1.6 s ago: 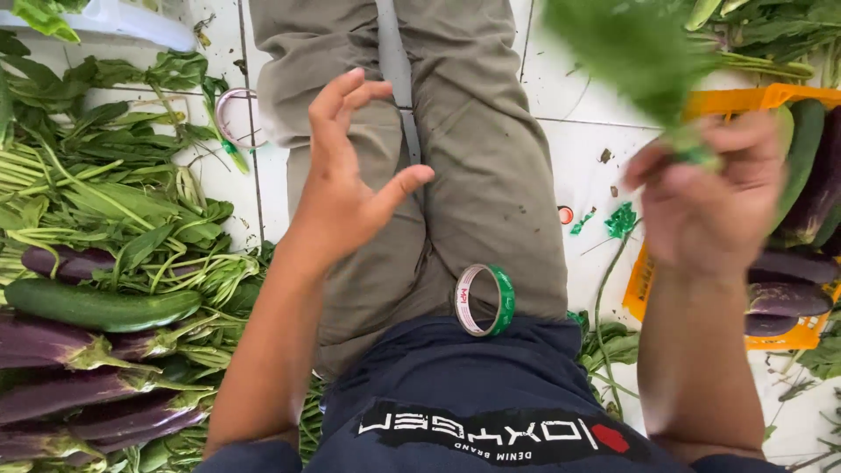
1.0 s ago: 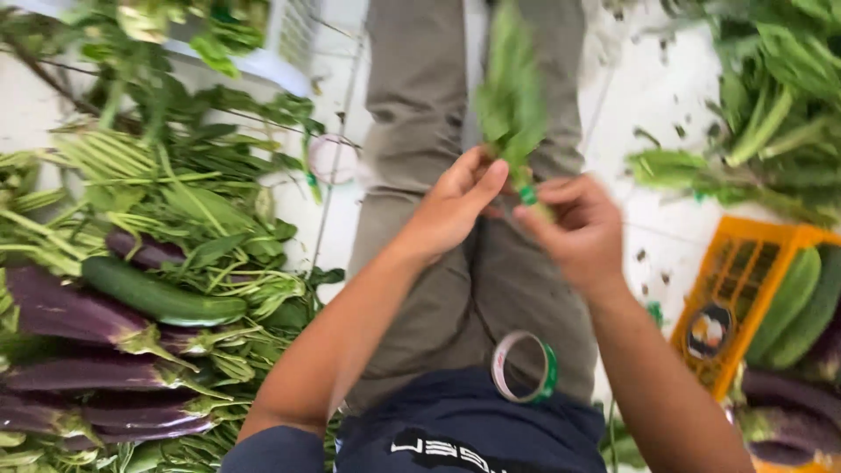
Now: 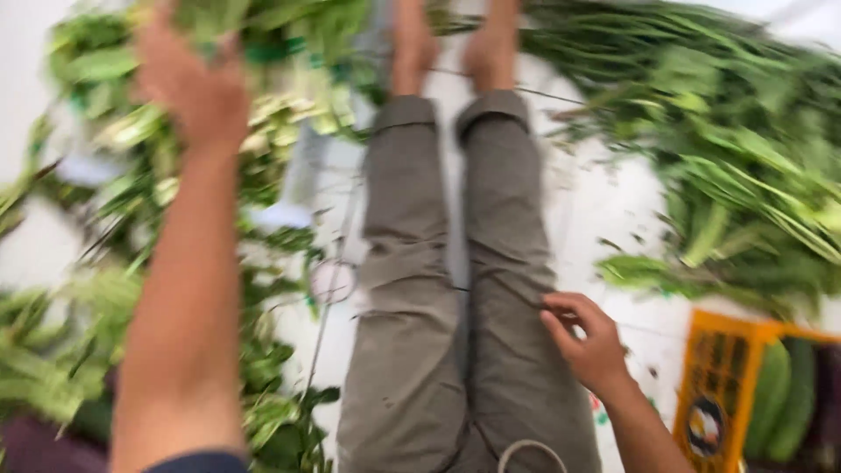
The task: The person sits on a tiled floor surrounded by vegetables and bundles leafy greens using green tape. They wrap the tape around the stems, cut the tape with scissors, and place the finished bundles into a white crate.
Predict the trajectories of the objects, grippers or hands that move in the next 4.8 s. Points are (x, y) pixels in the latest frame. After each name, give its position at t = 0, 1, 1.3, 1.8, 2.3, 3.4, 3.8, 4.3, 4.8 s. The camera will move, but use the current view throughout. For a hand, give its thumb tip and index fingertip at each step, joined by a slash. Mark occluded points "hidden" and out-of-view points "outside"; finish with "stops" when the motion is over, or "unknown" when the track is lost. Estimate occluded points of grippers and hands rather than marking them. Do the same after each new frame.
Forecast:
long bunch of pale-stemmed greens: hidden (702, 205) (667, 184) (366, 259) (350, 351) (366, 342) stops
roll of green tape: (531, 461) (531, 461) (531, 461) (531, 461) (531, 461) (496, 378) (491, 380) (504, 382) (504, 376)
left hand: (227, 38)/(177, 13) (366, 266)/(354, 244) (394, 265)/(384, 243) (468, 360)/(474, 357) (431, 353)/(447, 314) (474, 394)/(478, 352) (476, 393)/(481, 352) (481, 395)/(485, 352) (479, 386)/(486, 343)
right hand: (547, 319)/(546, 302) (664, 239)/(676, 239) (643, 248)/(637, 244) (500, 346)/(493, 321) (521, 414)/(522, 392) (522, 392)/(538, 366) (514, 391)/(524, 368) (523, 394)/(531, 375) (514, 386)/(528, 380)

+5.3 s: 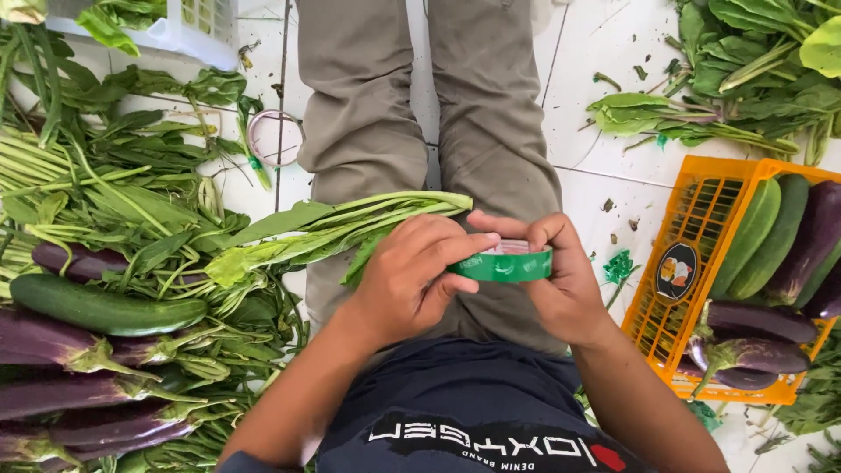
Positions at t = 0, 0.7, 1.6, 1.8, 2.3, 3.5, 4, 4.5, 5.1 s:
long bunch of pale-stemmed greens: (336, 230) (336, 230) (336, 230) (336, 230) (336, 230) (417, 251) (421, 247) (429, 247) (442, 249)
roll of green tape: (501, 261) (495, 227) (491, 216) (480, 209) (533, 230) (504, 235) (504, 227) (501, 229) (496, 211)
left hand: (480, 281)/(493, 229) (502, 267)/(485, 239) (468, 238)/(467, 249) (464, 237)/(466, 252) (429, 220)/(425, 186) (463, 230)/(484, 183) (481, 235)/(487, 191) (489, 226)/(489, 194) (481, 217)/(496, 207)
right hand: (512, 259)/(535, 252) (483, 274)/(507, 243) (485, 252)/(502, 226) (479, 244)/(482, 230) (555, 232)/(558, 225) (505, 230)/(509, 232) (496, 226)/(520, 241) (499, 230)/(496, 260) (504, 221)/(500, 250)

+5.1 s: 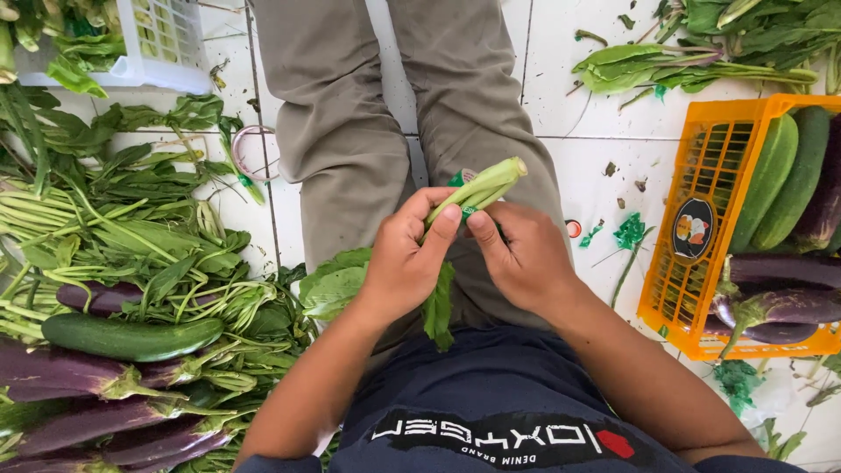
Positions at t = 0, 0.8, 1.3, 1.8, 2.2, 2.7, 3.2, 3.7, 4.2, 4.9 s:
long bunch of pale-stemmed greens: (418, 243) (418, 255) (419, 247) (433, 257) (432, 267) (436, 251) (438, 241) (415, 241) (406, 249) (422, 256)
roll of green tape: (473, 197) (490, 208) (486, 205) (504, 220) (507, 224) (520, 222) (520, 204) (486, 205) (486, 207) (497, 211)
left hand: (449, 206)/(467, 193) (470, 230)/(463, 197) (472, 225)/(473, 195) (457, 229)/(467, 208) (470, 261)/(461, 236) (460, 244)/(455, 220) (462, 238)/(466, 207) (426, 240)/(414, 204) (410, 255)/(412, 229) (456, 278)/(447, 213)
right hand: (473, 207)/(478, 237) (478, 215)/(498, 243) (487, 210)/(495, 234) (481, 204)/(498, 244) (473, 225)/(521, 264) (487, 231)/(541, 280) (476, 227)/(536, 258) (452, 246)/(465, 239) (458, 249)/(467, 250) (462, 247)/(487, 246)

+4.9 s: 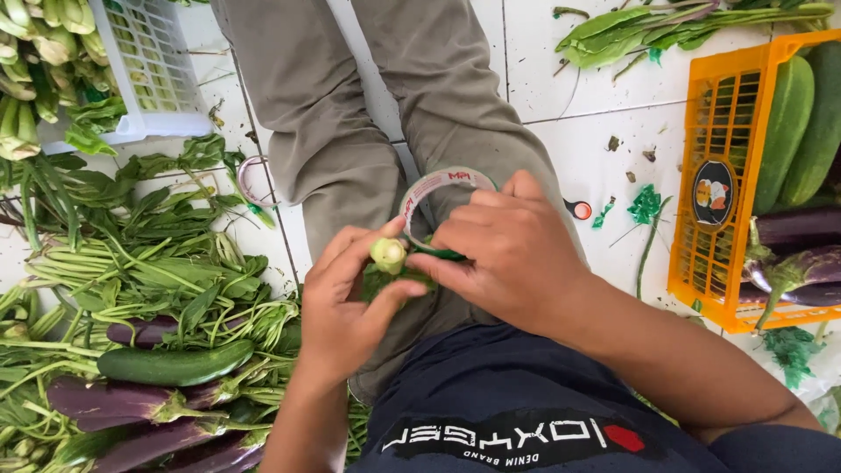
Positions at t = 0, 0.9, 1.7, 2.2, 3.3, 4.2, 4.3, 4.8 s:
long bunch of pale-stemmed greens: (389, 267) (430, 260) (398, 309) (391, 317) (398, 295) (357, 279) (370, 285) (406, 249)
roll of green tape: (451, 214) (470, 295) (465, 325) (464, 328) (439, 312) stops
scissors with black and orange handles: (578, 209) (569, 216) (576, 294) (513, 287) (517, 270) (559, 198) (560, 199) (568, 202)
left hand: (421, 284)/(402, 222) (454, 267)/(454, 248) (445, 287)/(461, 271) (442, 297)/(459, 277) (432, 241)/(455, 218) (381, 222)/(364, 160) (405, 242)/(406, 187) (433, 253)/(431, 217)
right hand: (418, 254)/(441, 250) (562, 239)/(565, 211) (602, 316)/(568, 277) (553, 301)/(523, 286) (551, 280)/(523, 261) (563, 211)/(567, 206) (544, 199)/(542, 185) (502, 236)/(498, 211)

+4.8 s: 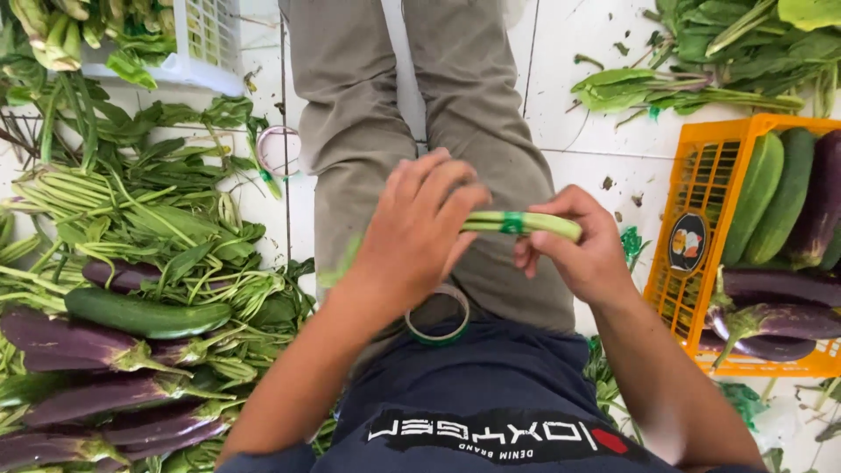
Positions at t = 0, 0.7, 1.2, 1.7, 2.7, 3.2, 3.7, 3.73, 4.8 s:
long bunch of pale-stemmed greens: (453, 226) (326, 27) outside outside hidden hidden hidden hidden hidden
small purple-stemmed leafy sprig: (628, 89) (628, 89) (628, 89) (628, 89) (628, 89) (659, 52) (457, 67) (436, 100) (353, 225)
left hand: (475, 237)/(486, 199) (379, 102)/(401, 76) outside outside (356, 100)/(348, 62) (376, 123)/(372, 90) (437, 173)/(436, 155) (458, 194)/(456, 177) (420, 243)/(414, 204)
right hand: (536, 236)/(536, 212) (511, 255)/(514, 207) (543, 224)/(543, 194) (585, 180)/(580, 161) (680, 70)/(683, 58) (687, 81)/(679, 100) (531, 160)/(519, 143) (519, 173)/(507, 155) (569, 244)/(582, 227)

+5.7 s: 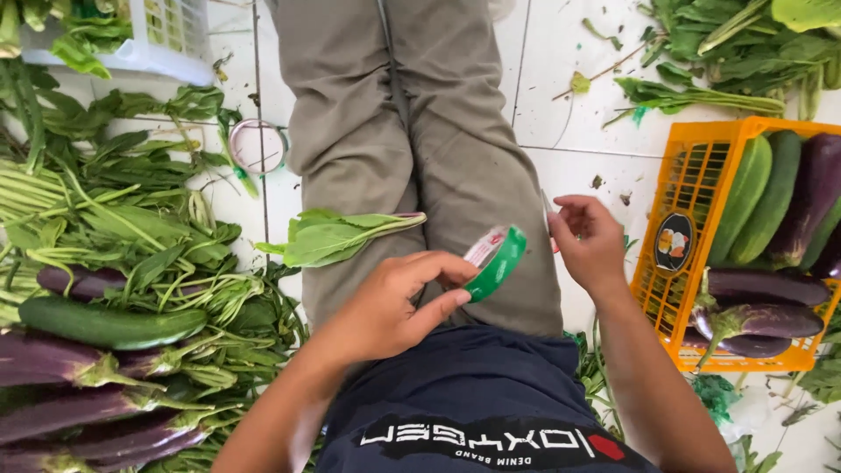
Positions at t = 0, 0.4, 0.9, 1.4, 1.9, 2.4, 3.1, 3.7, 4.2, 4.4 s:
small purple-stemmed leafy sprig: (342, 235) (342, 235) (342, 235) (342, 235) (342, 235) (342, 235) (333, 237) (394, 218) (407, 231) (409, 234)
roll of green tape: (493, 263) (494, 270) (493, 271) (479, 275) (470, 283) (454, 249) (477, 237) (489, 279) (479, 258) (473, 244)
left hand: (462, 294)/(482, 277) (459, 300)/(488, 245) (461, 298)/(475, 264) (447, 270)/(455, 268) (452, 259)/(443, 258) (444, 223)/(439, 220) (437, 225)/(423, 181) (413, 200)/(432, 186) (434, 233)/(445, 182) (437, 235)/(450, 183)
right hand: (552, 223)/(560, 204) (508, 250)/(505, 230) (506, 249)/(500, 229) (493, 253)/(489, 240) (484, 253)/(486, 243) (492, 241)/(505, 214) (498, 222)/(498, 215) (487, 265)/(484, 262) (476, 239)/(480, 242) (472, 229)/(479, 233)

